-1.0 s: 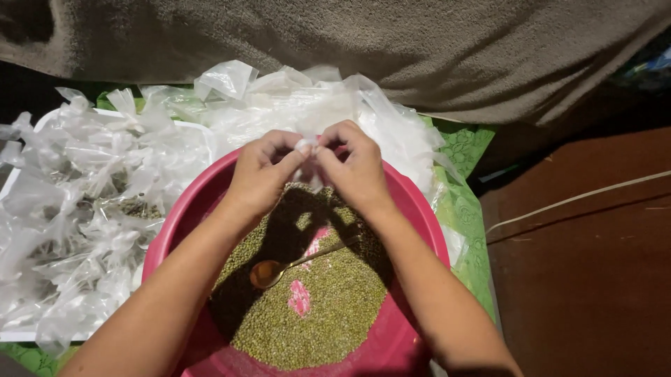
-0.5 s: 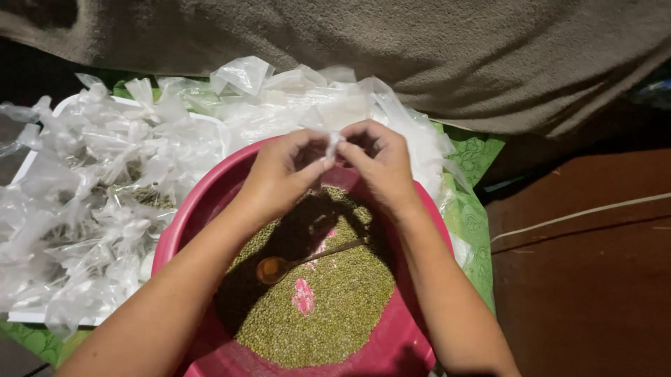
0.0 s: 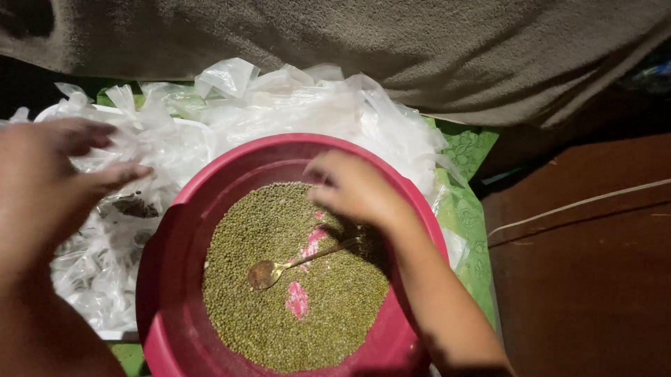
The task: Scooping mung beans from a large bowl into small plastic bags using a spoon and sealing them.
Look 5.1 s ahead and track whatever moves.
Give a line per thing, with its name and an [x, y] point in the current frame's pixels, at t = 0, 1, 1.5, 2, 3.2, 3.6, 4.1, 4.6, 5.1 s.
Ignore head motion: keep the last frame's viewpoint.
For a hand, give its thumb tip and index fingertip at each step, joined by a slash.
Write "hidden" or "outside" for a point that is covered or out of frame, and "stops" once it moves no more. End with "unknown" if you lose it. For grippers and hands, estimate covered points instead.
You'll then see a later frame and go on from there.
empty clear plastic bag: hidden [413, 170] [411, 142] [320, 190] [323, 166] [335, 166] [297, 170] [319, 191] [320, 177]
left hand: [155, 165]/[124, 127] [291, 152]/[294, 150] [328, 147]/[324, 150] [298, 116]/[309, 129] [299, 172]/[302, 165] [303, 165]/[293, 172] [299, 171]/[295, 168] [302, 215]/[300, 197] [345, 188]/[339, 160]
right hand: [309, 192]/[303, 181] [412, 176]/[415, 174] [411, 127]/[413, 123] [296, 234]/[296, 230] [385, 145]/[395, 128] [410, 139]/[407, 142] [388, 148]/[388, 153] [357, 160]/[358, 157] [347, 162]/[346, 171]

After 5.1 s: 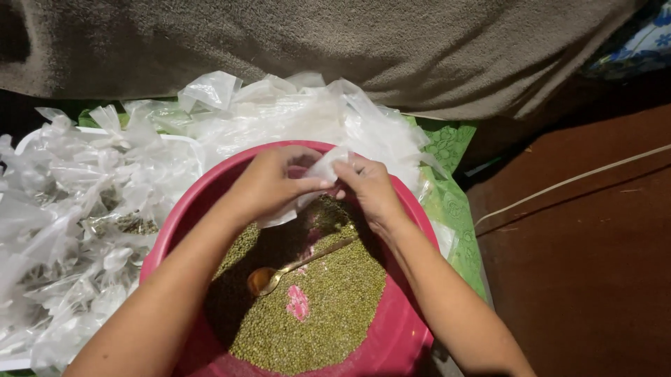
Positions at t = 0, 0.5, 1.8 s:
empty clear plastic bag: [309, 183] [308, 179] [271, 165]
left hand: [335, 192]/[326, 165] [323, 177]/[323, 179] [285, 139]/[289, 156]

